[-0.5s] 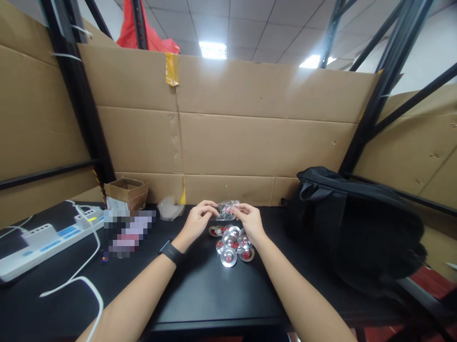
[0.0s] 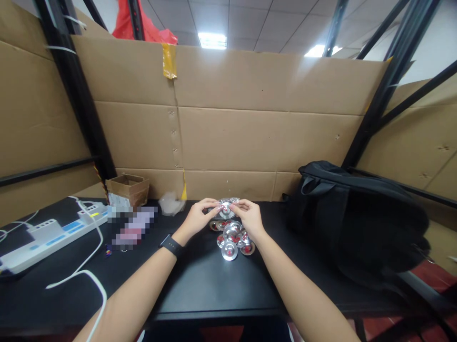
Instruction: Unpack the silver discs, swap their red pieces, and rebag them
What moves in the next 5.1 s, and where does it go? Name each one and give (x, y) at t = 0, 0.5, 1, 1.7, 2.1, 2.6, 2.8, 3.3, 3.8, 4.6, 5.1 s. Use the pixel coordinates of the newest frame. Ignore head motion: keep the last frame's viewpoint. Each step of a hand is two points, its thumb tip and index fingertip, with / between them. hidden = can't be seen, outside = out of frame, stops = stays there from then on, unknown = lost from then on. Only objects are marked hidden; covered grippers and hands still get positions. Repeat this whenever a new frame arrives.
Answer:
small clear plastic bag: (228, 206) (230, 206) (248, 199) (227, 209) (226, 208) (227, 200) (227, 202) (226, 203) (228, 207) (222, 217) (228, 205)
left hand: (220, 209)/(223, 207) (220, 211)/(220, 212) (223, 222)/(222, 226) (222, 207)/(219, 207) (221, 206)/(209, 208) (221, 207)/(216, 207) (223, 210)/(225, 205) (224, 217)/(220, 192) (224, 211)/(220, 202) (219, 211)/(214, 205) (216, 202)/(213, 198)
right hand: (231, 206)/(233, 205) (236, 203)/(242, 198) (249, 198)/(254, 192) (230, 209)/(239, 202) (233, 207)/(242, 209) (233, 208)/(231, 201) (232, 209)/(231, 198) (231, 217)/(231, 195) (234, 209)/(240, 199) (234, 214)/(229, 203) (238, 204)/(242, 196)

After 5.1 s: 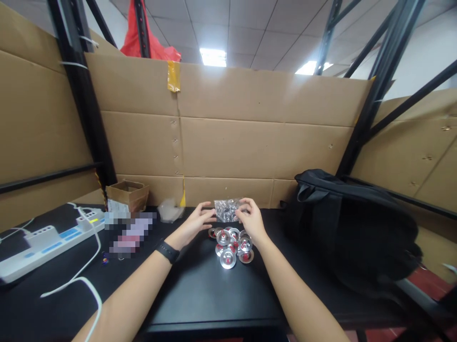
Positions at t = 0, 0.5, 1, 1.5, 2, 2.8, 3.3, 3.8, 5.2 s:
small clear plastic bag: (226, 211) (225, 210) (227, 208) (225, 207) (225, 208) (227, 207) (208, 199) (173, 209) (167, 208)
left hand: (215, 208)/(212, 204) (221, 216)/(213, 206) (218, 214)/(219, 212) (216, 212)/(212, 206) (222, 219)/(228, 212) (217, 223)/(226, 205) (210, 207)/(213, 206) (176, 207)/(175, 208) (223, 235)/(225, 228)
right hand: (236, 211)/(240, 202) (236, 210)/(242, 203) (236, 210)/(242, 203) (236, 210)/(242, 203) (232, 212)/(237, 207) (232, 211)/(234, 207) (234, 208)/(238, 205) (233, 210)/(238, 205) (234, 222)/(231, 214)

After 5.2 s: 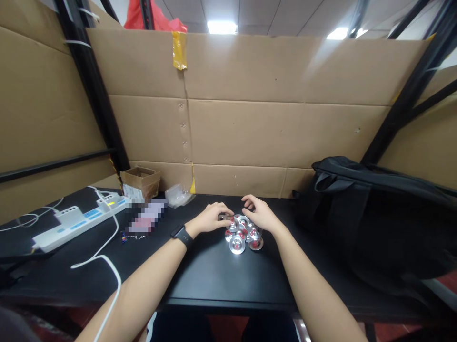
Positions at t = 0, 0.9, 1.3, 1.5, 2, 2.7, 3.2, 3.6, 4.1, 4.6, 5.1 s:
silver disc: (224, 218) (227, 213) (231, 212) (235, 200) (234, 202) (262, 206) (261, 207) (263, 208) (267, 210) (267, 210) hidden
silver disc: hidden hidden hidden hidden hidden (222, 219) (219, 218) (221, 211) (235, 209) (234, 210) (248, 196)
small red piece: hidden (226, 211) (231, 207) (239, 197) (237, 203) (200, 208) (199, 209) (198, 210) (197, 211) (197, 211) hidden
small red piece: hidden hidden hidden hidden hidden hidden hidden (218, 215) (235, 211) (236, 210) (213, 201)
left hand: (233, 224)/(235, 217) (227, 205)/(226, 207) (230, 203)/(231, 204) (227, 199)/(228, 199) (230, 202)/(231, 205) (197, 207)/(194, 209) (221, 223)/(225, 221) (218, 210)/(218, 211) (233, 207)/(230, 207) (236, 214)/(237, 209) (214, 202)/(213, 203)
right hand: (244, 211)/(241, 203) (227, 217)/(228, 211) (229, 217)/(230, 208) (234, 205)/(241, 198) (232, 208)/(243, 199) (263, 209)/(265, 205) (263, 204)/(264, 201) (248, 208)/(244, 203) (233, 219)/(228, 202) (231, 218)/(232, 202) (246, 204)/(249, 193)

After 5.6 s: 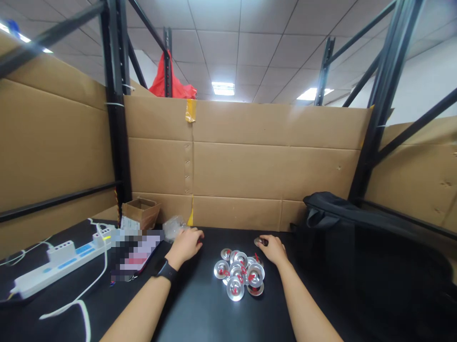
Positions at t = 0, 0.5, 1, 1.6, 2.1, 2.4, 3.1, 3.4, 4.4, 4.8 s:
silver disc: (221, 270) (218, 272) (225, 250) (234, 239) (242, 234) (264, 239) (260, 243) stops
small red piece: (203, 241) (195, 246) (195, 246) (195, 246) hidden hidden hidden hidden hidden hidden
small red piece: (221, 273) (217, 273) (224, 258) (231, 239) (216, 230) (198, 241) (196, 246) stops
small red piece: hidden hidden hidden hidden hidden (235, 295) (235, 295) (235, 295) (235, 288) (232, 273)
left hand: (202, 244)/(203, 240) (222, 284)/(226, 264) (228, 248)/(227, 241) (231, 239)/(233, 237) (213, 231)/(213, 233) (194, 241)/(197, 239) (224, 269)/(231, 257) (234, 284)/(235, 267) (235, 292)/(232, 291) (236, 283)/(233, 285)
right hand: (260, 244)/(260, 238) (262, 247)/(258, 242) (246, 241)/(244, 234) (230, 243)/(231, 228) (242, 240)/(239, 225) (263, 241)/(261, 236) (260, 245)/(259, 238) (259, 244)/(259, 238) (261, 241)/(259, 238) (257, 236)/(255, 234)

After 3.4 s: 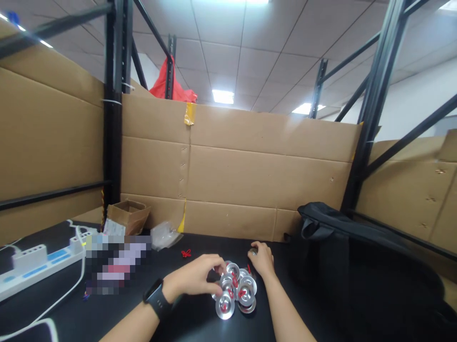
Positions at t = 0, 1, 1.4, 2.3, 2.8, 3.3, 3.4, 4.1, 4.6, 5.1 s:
silver disc: (225, 306) (227, 295) (226, 293) (226, 247) (260, 245) (256, 248) (256, 249) stops
small red piece: (224, 308) (226, 299) (223, 282) (218, 249) (191, 254) (190, 255) (190, 257) hidden hidden hidden
small red piece: hidden hidden hidden hidden (217, 287) (217, 287) (217, 287) (217, 287) (217, 287) (213, 271)
left hand: (225, 293)/(227, 275) (226, 303)/(223, 302) (227, 293)/(224, 295) (211, 252)/(209, 252) (186, 252)/(190, 254) (185, 258)/(189, 257) (185, 261)/(190, 256) (217, 266)/(223, 259) (219, 271)/(225, 270) (220, 279)/(220, 280)
right hand: (253, 250)/(252, 244) (254, 248)/(252, 244) (251, 242)/(249, 240) (219, 258)/(219, 243) (252, 250)/(258, 245) (252, 251)/(254, 246) (254, 251)/(255, 247) (253, 254)/(254, 247) (257, 255)/(254, 250) (253, 250)/(251, 242)

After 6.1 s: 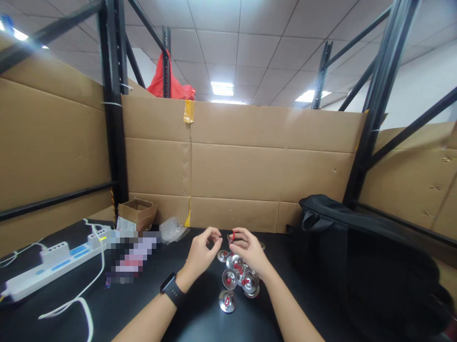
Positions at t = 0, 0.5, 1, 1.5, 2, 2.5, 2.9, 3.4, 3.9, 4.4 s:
silver disc: (233, 238) (229, 243) (266, 241) (259, 245) (259, 245) (259, 245) (259, 245) (259, 245) hidden hidden
silver disc: (229, 278) (229, 278) (229, 278) (229, 278) (229, 277) (227, 270) (227, 244) (229, 243) (233, 242) (247, 235)
small red piece: (233, 237) (226, 246) (203, 249) (200, 253) (196, 258) (196, 258) hidden hidden hidden hidden
small red piece: (228, 280) (228, 280) (228, 280) (228, 280) (228, 277) (226, 271) (228, 243) (229, 245) (231, 244) (210, 249)
left hand: (221, 239)/(222, 237) (224, 247)/(228, 247) (200, 250)/(202, 250) (222, 264)/(231, 257) (233, 277)/(237, 278) (223, 271)/(234, 265) (225, 245)/(226, 236) (227, 245)/(227, 236) (230, 250)/(231, 243) (208, 247)/(209, 250)
right hand: (230, 247)/(232, 232) (228, 253)/(227, 239) (263, 244)/(262, 236) (260, 248)/(258, 243) (259, 245)/(260, 233) (252, 240)/(250, 229) (226, 261)/(225, 237) (225, 255)/(228, 236) (230, 252)/(232, 237) (241, 242)/(244, 230)

